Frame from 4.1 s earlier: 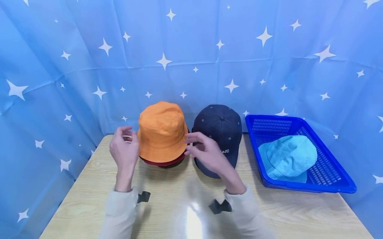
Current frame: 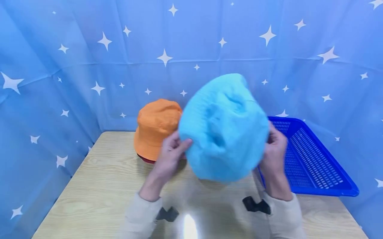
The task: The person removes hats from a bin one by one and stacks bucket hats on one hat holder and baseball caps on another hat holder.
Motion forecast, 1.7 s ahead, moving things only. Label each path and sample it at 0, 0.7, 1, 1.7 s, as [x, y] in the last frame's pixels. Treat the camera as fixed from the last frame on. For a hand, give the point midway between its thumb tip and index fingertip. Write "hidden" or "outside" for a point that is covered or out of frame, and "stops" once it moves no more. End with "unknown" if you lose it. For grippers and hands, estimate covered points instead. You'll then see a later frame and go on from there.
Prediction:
light blue bucket hat: [224, 129] [159, 119] [161, 120] [161, 124]
left hand: [200, 137] [137, 120] [133, 118] [140, 127]
right hand: [260, 134] [190, 124] [190, 126] [189, 132]

